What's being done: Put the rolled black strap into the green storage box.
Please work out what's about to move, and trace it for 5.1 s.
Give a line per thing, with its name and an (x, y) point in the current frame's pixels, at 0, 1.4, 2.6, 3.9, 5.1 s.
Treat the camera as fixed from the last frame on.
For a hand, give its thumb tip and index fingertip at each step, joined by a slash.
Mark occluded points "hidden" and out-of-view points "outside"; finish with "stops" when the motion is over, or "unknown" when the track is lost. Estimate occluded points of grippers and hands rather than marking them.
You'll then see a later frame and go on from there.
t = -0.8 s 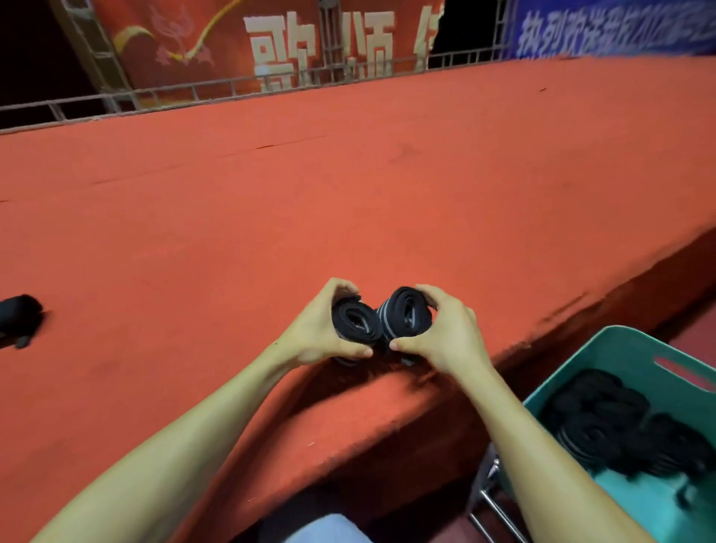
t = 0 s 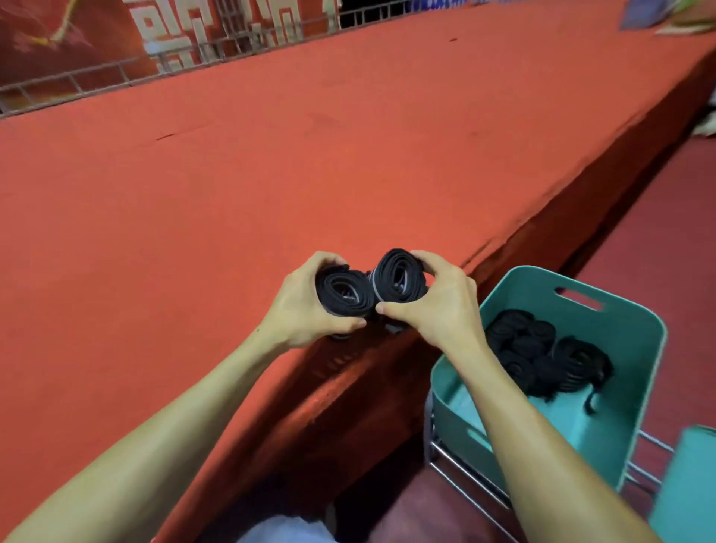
rolled black strap: (398, 280) (565, 399) (560, 394) (569, 401) (569, 401)
rolled black strap: (345, 293) (483, 362) (482, 362) (484, 361) (488, 376)
left hand: (368, 321)/(348, 270) (496, 399)/(491, 342) (495, 399)/(491, 343) (502, 399)/(493, 340) (486, 404)/(470, 340)
right hand: (378, 309)/(404, 259) (534, 399)/(585, 398) (535, 395)/(572, 391) (476, 405)/(482, 325) (478, 401)/(486, 349)

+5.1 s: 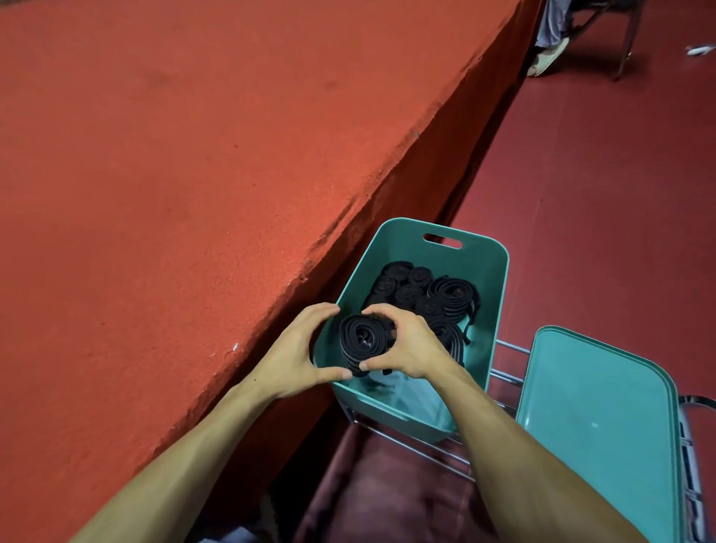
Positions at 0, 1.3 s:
right hand: (357, 367)/(360, 313) (353, 369)/(365, 328)

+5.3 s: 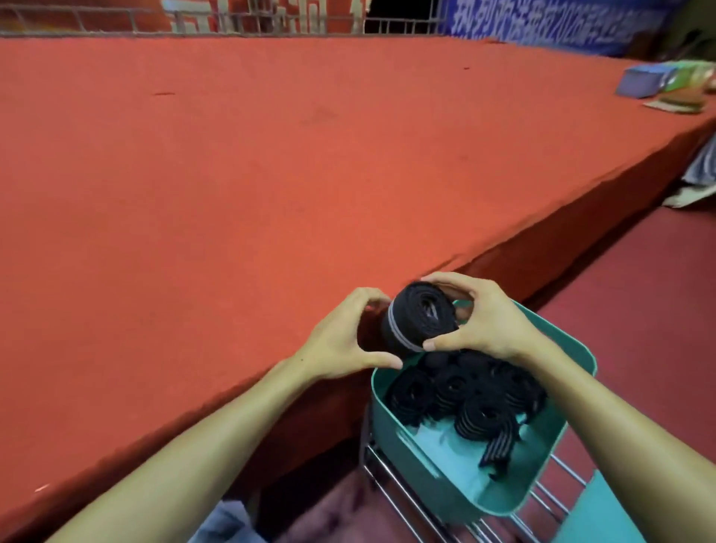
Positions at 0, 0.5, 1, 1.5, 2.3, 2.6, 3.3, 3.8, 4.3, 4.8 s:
rolled black strap: (421, 318) (447, 411) (444, 435) (440, 443) (427, 438) (428, 438) (420, 436) stops
green box lid: (599, 517) (599, 517) (599, 517) (599, 517) (599, 517) (599, 517) (599, 517) (599, 517) outside outside
left hand: (408, 358)/(391, 302) (420, 410)/(411, 351) (421, 402)/(408, 348) (419, 400)/(407, 348) (417, 402)/(409, 348) (419, 407)/(410, 350) (578, 442)/(551, 391) outside/(642, 508) outside/(599, 508) (607, 539)/(582, 470)
right hand: (421, 347)/(417, 287) (463, 443)/(432, 381) (468, 460)/(424, 413) (463, 463)/(417, 421) (448, 451)/(402, 406) (453, 457)/(405, 404) (579, 468)/(566, 410) outside outside outside

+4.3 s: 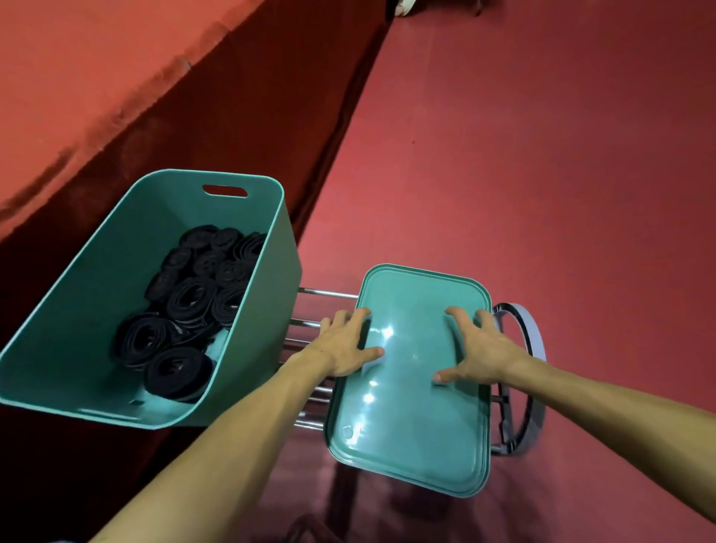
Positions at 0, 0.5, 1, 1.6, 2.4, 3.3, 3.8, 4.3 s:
green box lid: (414, 377) (390, 373) (388, 331) (388, 280) (348, 230) (123, 287) (110, 297) (115, 301)
left hand: (381, 348)/(367, 311) (371, 332)/(343, 291) (383, 264)/(322, 210) (375, 205)/(306, 160) (295, 278)/(262, 245) (30, 400)/(7, 287) outside/(15, 298) (18, 420)/(17, 311)
right hand: (432, 381)/(447, 308) (414, 363)/(433, 295) (408, 293)/(460, 210) (406, 232)/(484, 148) (377, 290)/(435, 216) (141, 398)/(206, 324) (105, 417)/(170, 345) (114, 427)/(160, 366)

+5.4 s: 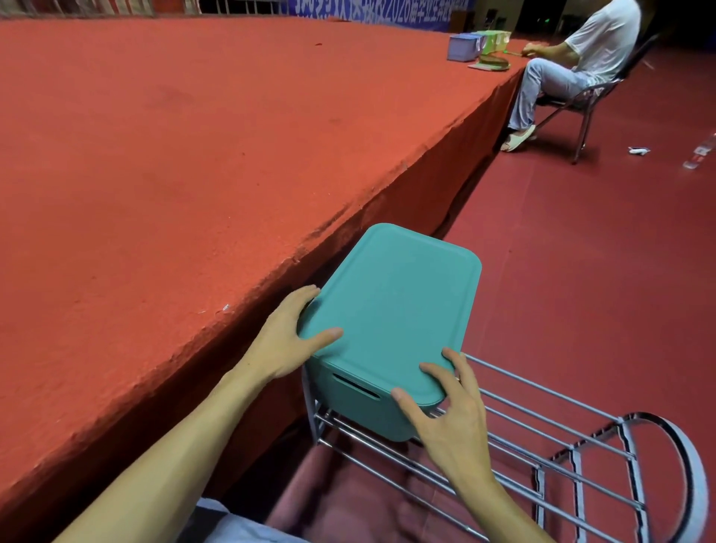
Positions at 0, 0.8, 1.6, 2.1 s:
green box lid: (393, 310) (399, 314) (392, 325) (391, 329)
left hand: (345, 335)/(318, 288) (388, 318)/(362, 285) (397, 297)/(369, 259) (394, 298)/(366, 257)
right hand: (389, 395)/(415, 369) (406, 308)/(442, 272) (383, 260)/(399, 234) (368, 256)/(375, 234)

